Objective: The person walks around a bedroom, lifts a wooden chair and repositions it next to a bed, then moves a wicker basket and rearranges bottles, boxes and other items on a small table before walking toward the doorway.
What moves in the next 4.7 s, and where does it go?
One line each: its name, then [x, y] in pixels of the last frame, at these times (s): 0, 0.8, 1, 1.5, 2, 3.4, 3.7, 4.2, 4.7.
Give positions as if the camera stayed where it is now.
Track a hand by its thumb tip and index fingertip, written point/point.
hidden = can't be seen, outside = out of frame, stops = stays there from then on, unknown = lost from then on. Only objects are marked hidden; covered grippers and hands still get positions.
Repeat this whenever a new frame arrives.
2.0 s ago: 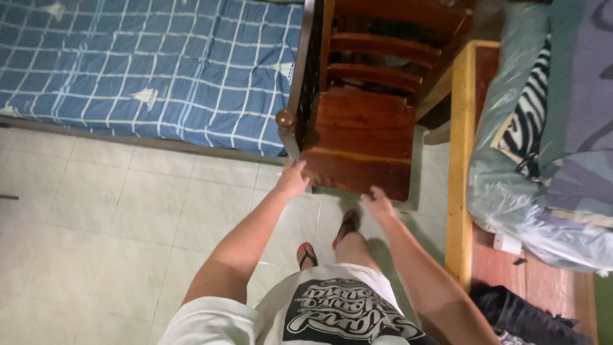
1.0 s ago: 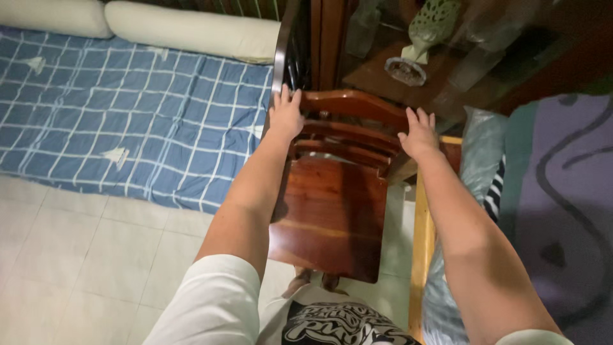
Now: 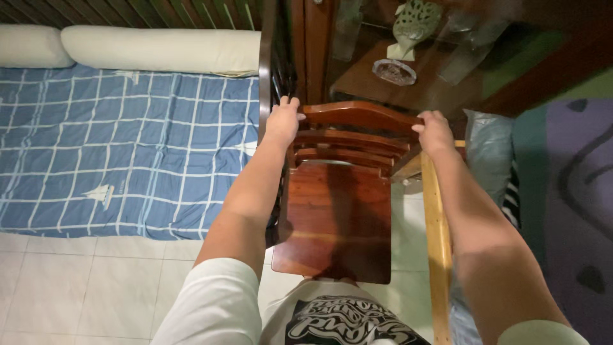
wooden chair: [338, 190] [338, 187] [335, 187] [337, 184] [325, 181] [325, 181] [325, 181] hidden hidden
left hand: [303, 116]/[297, 105] [300, 111]/[296, 91] [295, 111]/[290, 95] [293, 105]/[295, 89] [301, 130]/[307, 99] outside outside outside outside
right hand: [412, 125]/[418, 113] [404, 126]/[412, 103] [405, 126]/[411, 104] [423, 126]/[412, 104] [397, 159]/[407, 124] [206, 336]/[194, 329] outside outside outside

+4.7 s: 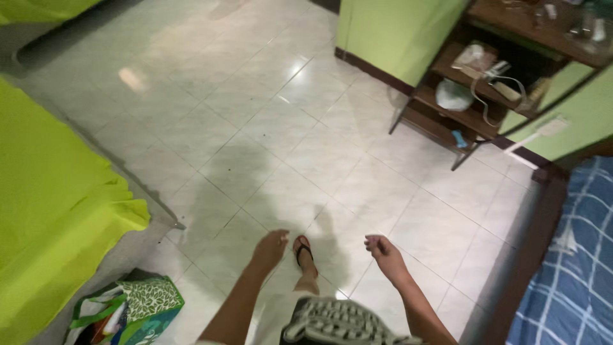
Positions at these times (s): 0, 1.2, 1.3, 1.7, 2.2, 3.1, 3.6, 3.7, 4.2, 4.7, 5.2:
left hand: [287, 242]/[287, 234] [273, 38]/[274, 36] [267, 38]/[267, 36] outside outside outside outside outside outside outside outside
right hand: [372, 246]/[368, 242] [332, 52]/[329, 51] [320, 39]/[318, 39] outside outside outside outside outside outside outside outside

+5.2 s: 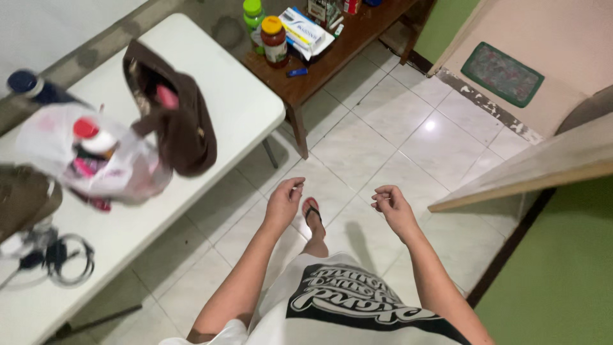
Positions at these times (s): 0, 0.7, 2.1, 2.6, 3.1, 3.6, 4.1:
small wooden table: [340, 40] [340, 40] [363, 66] [360, 56] [371, 77] [372, 68] [364, 74]
left hand: [301, 188]/[302, 180] [251, 75]/[250, 75] [245, 62]/[258, 76] [253, 71]/[258, 87] [261, 98]/[256, 103] [263, 88]/[258, 92] [247, 85]/[243, 89]
right hand: [380, 198]/[379, 193] [374, 91]/[371, 89] [303, 38]/[299, 30] [292, 40]/[291, 36] [291, 65]/[289, 65] [294, 66]/[302, 62] [286, 63]/[294, 60]

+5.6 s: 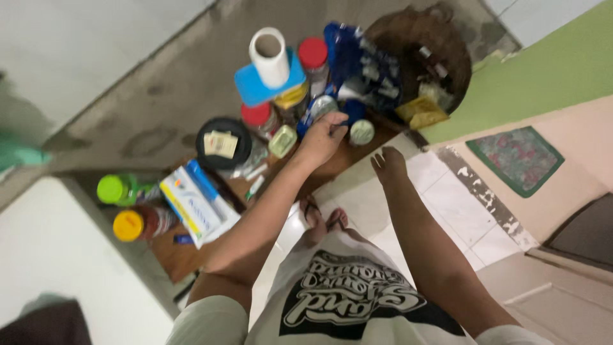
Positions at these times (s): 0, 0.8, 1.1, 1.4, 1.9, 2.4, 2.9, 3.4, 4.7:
small wooden table: [283, 177] [283, 177] [273, 172] [266, 167] [265, 156] [250, 161] [274, 143] [274, 143] [314, 130]
left hand: [346, 127]/[347, 116] [361, 18]/[358, 19] [342, 45]/[338, 44] [337, 62]/[330, 65] [333, 50]/[323, 57] [303, 45]/[295, 51] outside [300, 100]/[299, 81] [224, 231]/[236, 232]
right hand: [385, 147]/[386, 145] [432, 119]/[419, 116] [424, 124]/[410, 121] [421, 142]/[418, 140] [424, 120]/[414, 122] [408, 97]/[399, 99] [429, 75]/[426, 77] [333, 57]/[329, 41] [191, 154]/[186, 152]

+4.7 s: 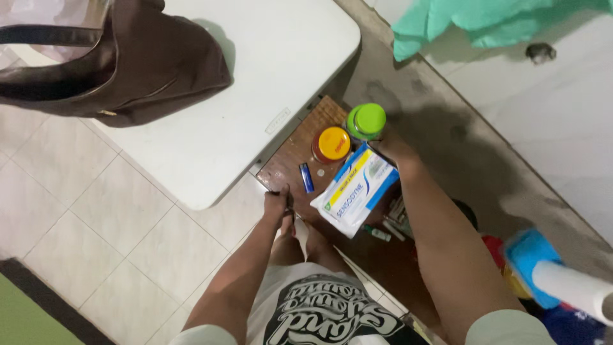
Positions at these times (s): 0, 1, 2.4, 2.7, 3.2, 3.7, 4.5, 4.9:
small wooden table: [402, 264] [409, 248] [405, 231] [405, 231] [405, 231] [402, 215] [384, 188] [372, 172]
left hand: [287, 185]/[286, 194] [300, 162]/[302, 175] outside outside/[591, 341] [593, 313]/[587, 305] [549, 282]/[538, 270] [511, 256]/[508, 245] [514, 233]/[504, 221]
right hand: [365, 142]/[365, 133] [385, 133]/[391, 137] outside outside outside outside outside [485, 343]/[484, 334]

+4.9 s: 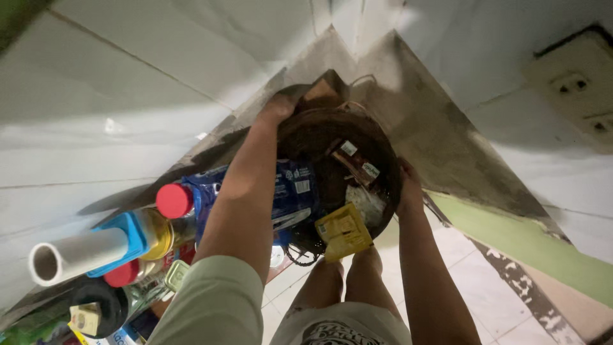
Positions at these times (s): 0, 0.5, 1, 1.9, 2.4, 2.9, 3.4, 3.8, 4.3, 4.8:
small wooden table: [196, 268] [210, 269] [210, 269] [210, 269] [222, 260] [234, 245] [211, 269] [209, 273] [145, 336] [145, 336]
left hand: [297, 102]/[290, 106] [305, 152]/[305, 136] [257, 303]/[239, 297] outside [148, 344]/outside [164, 339]/[163, 340] [157, 342]/[165, 334] [160, 339]/[167, 330] [170, 333]/[171, 332] [188, 315]/[179, 303]
right hand: [401, 167]/[397, 159] [420, 148]/[419, 140] [307, 195]/[294, 181] [228, 273]/[227, 268] [129, 270]/[115, 259] [150, 227]/[161, 211] [153, 225]/[164, 201] [164, 209]/[174, 192] [131, 282]/[119, 268] [235, 284]/[240, 279]

